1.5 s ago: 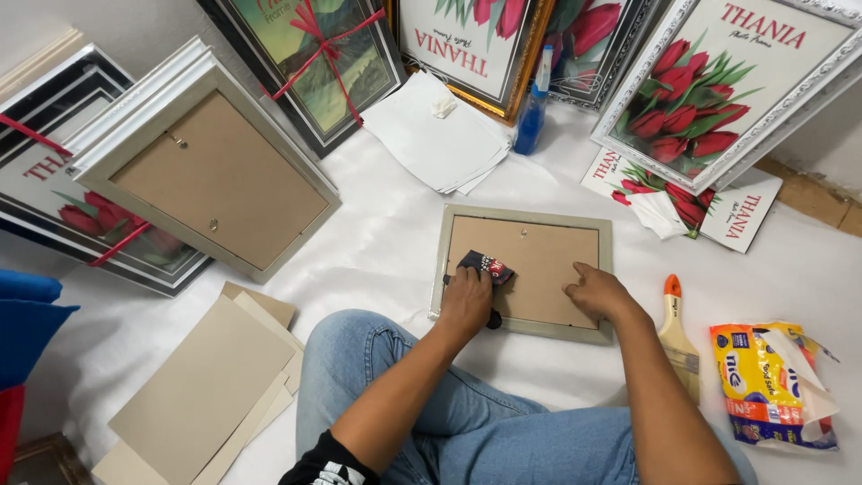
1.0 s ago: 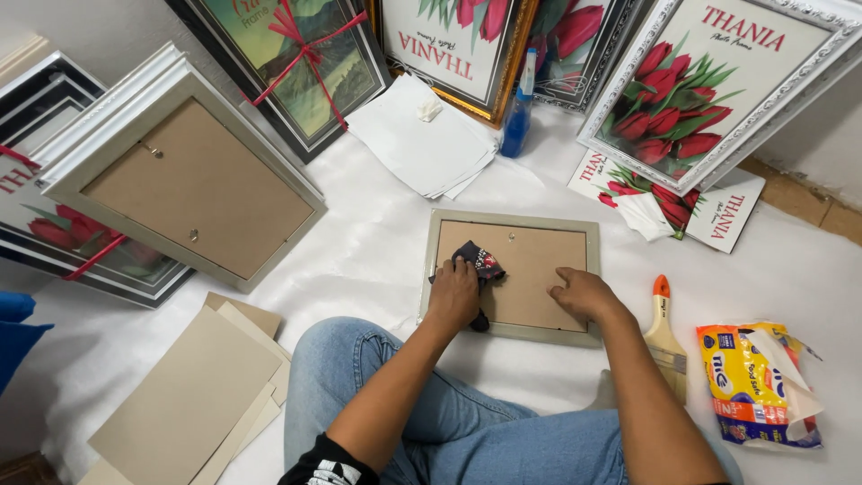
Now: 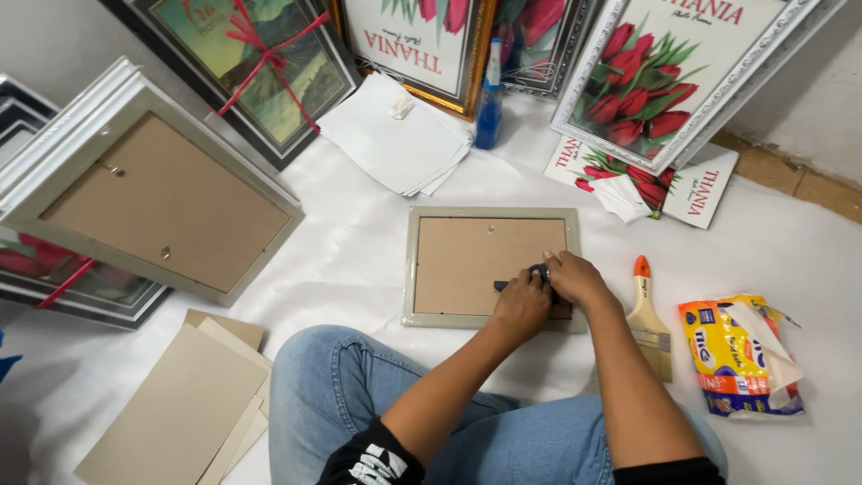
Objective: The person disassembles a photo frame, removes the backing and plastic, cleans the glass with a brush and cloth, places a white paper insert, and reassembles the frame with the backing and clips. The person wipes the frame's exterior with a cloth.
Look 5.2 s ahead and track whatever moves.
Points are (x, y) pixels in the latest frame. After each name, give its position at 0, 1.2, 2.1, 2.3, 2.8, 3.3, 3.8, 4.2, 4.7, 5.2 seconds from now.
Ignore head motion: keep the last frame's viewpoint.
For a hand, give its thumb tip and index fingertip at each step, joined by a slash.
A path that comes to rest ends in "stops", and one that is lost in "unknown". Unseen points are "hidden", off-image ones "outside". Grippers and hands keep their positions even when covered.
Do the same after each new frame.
silver photo frame with brown backing: (492, 268) (502, 262) (498, 265) (500, 264) (527, 232) (535, 233) (507, 226) (452, 221) (450, 213) (438, 203)
dark printed wiping cloth: (541, 282) (467, 307) (522, 363) (522, 363) (522, 363) (522, 363) (522, 363) (501, 356) (491, 256) (454, 295)
left hand: (540, 297)/(540, 287) (460, 308)/(451, 297) (436, 261)/(410, 258) (436, 248)/(405, 245) (449, 230)/(423, 234) (469, 242)/(434, 238) (566, 247)/(508, 185) (472, 225)/(450, 176) (460, 216)/(447, 176) (435, 212)/(429, 175)
right hand: (548, 254)/(563, 258) (563, 259)/(568, 257) (563, 275)/(590, 264) (559, 270)/(590, 259) (607, 244)/(600, 204) (608, 235)/(604, 201) (581, 239)/(530, 219) (494, 357)/(500, 313) (509, 257)/(493, 237) (457, 310)/(459, 293)

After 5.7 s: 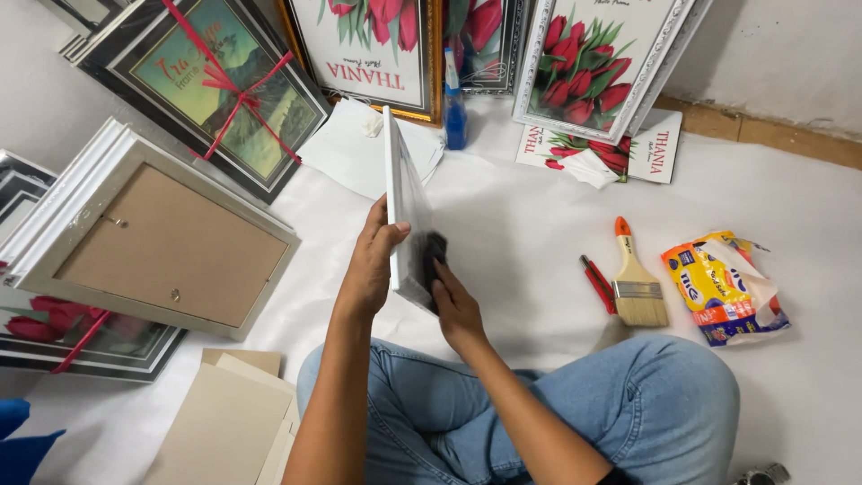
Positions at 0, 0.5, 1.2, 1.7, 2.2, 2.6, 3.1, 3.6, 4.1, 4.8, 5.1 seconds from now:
silver photo frame with brown backing: (407, 216) (397, 217) (380, 218) (388, 218) (391, 223) (387, 224) (436, 232) (471, 240) (485, 248) (498, 268) (490, 267)
dark printed wiping cloth: (432, 260) (421, 265) (387, 145) (435, 237) (421, 235) (454, 330) (534, 326) stops
left hand: (404, 230)/(396, 194) (403, 239)/(370, 184) (393, 251)/(376, 190) (404, 250)/(384, 183) (408, 253)/(387, 191) (403, 246)/(387, 189) (471, 237)/(433, 205) (491, 325)/(452, 271) (461, 311)/(453, 274) (468, 297)/(478, 273) (465, 297)/(476, 278)
right hand: (435, 283)/(434, 263) (430, 300)/(424, 269) (395, 168)/(389, 142) (422, 237)/(423, 229) (415, 261)/(411, 232) (433, 306)/(442, 303) (504, 225)/(496, 218) (534, 259)/(528, 229) (538, 243)/(554, 221) (577, 264)/(603, 265) (566, 256)/(587, 257)

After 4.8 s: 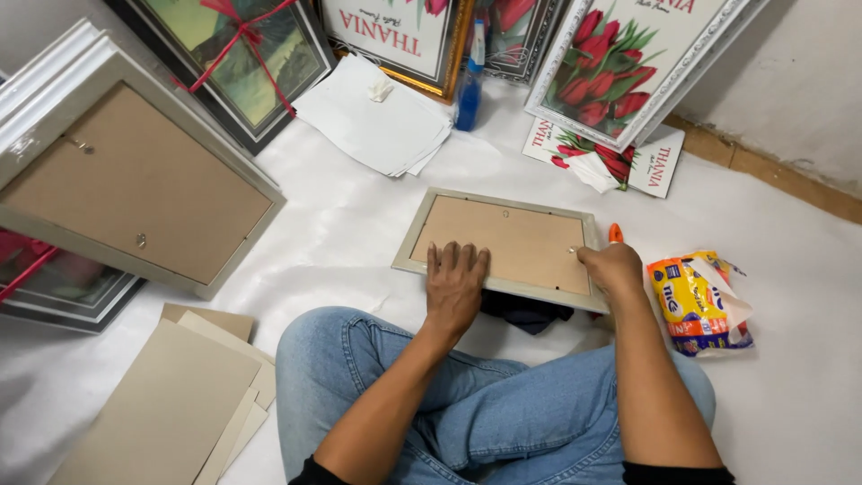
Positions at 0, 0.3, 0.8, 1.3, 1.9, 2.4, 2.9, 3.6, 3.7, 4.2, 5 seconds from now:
silver photo frame with brown backing: (502, 248) (500, 245) (480, 260) (474, 257) (473, 248) (477, 246) (492, 234) (498, 236) (501, 236) (493, 220) (477, 220)
left hand: (472, 272)/(485, 250) (472, 272)/(486, 254) (462, 284)/(461, 266) (464, 279)/(459, 263) (461, 280)/(462, 258) (459, 287)/(472, 258) (454, 283)/(467, 254) (455, 279)/(483, 251) (456, 275)/(484, 250) (462, 262)/(484, 236) (525, 333)/(522, 310)
right hand: (580, 255)/(602, 259) (572, 245)/(589, 249) (560, 250)/(567, 266) (557, 248)/(562, 253) (555, 270)/(572, 248) (549, 285)/(566, 260) (555, 269)/(609, 248) (564, 261)/(577, 256) (566, 262)/(578, 255) (564, 231)/(573, 220) (563, 228)/(564, 216)

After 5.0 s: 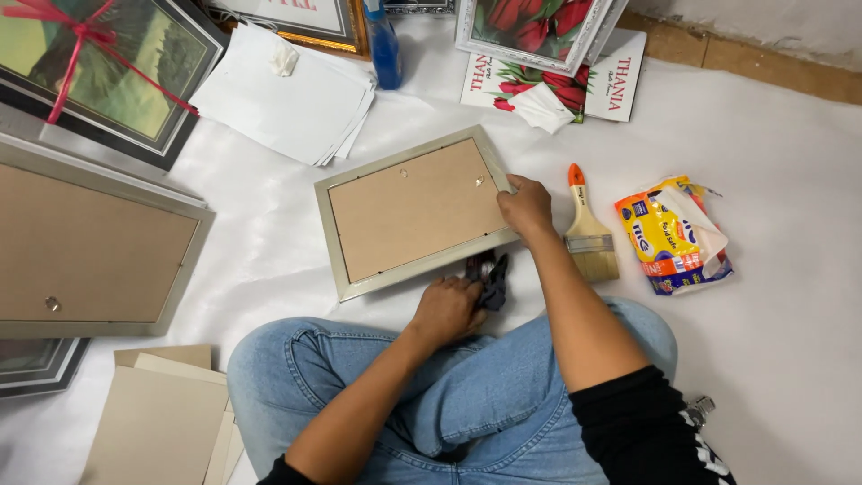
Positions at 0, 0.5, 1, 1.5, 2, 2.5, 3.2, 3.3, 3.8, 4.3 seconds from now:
silver photo frame with brown backing: (414, 210) (392, 219) (407, 216) (407, 217) (398, 216) stops
dark printed wiping cloth: (486, 280) (426, 227) (457, 208) (370, 230) (342, 218) (369, 200) (408, 192) (429, 176) (478, 186) (512, 265)
left hand: (482, 312)/(477, 289) (425, 260)/(416, 220) (331, 229)/(314, 213) (338, 233)/(324, 217) (339, 229)/(312, 207) (331, 232)/(314, 191) stops
right hand: (505, 197)/(507, 181) (436, 187)/(441, 197) (460, 242)/(462, 219) (378, 254)/(368, 232) (349, 221)/(340, 199) (375, 192)/(379, 177) (411, 181)/(413, 167) (429, 166)/(435, 155) (486, 181)/(485, 168) (510, 258)/(514, 244)

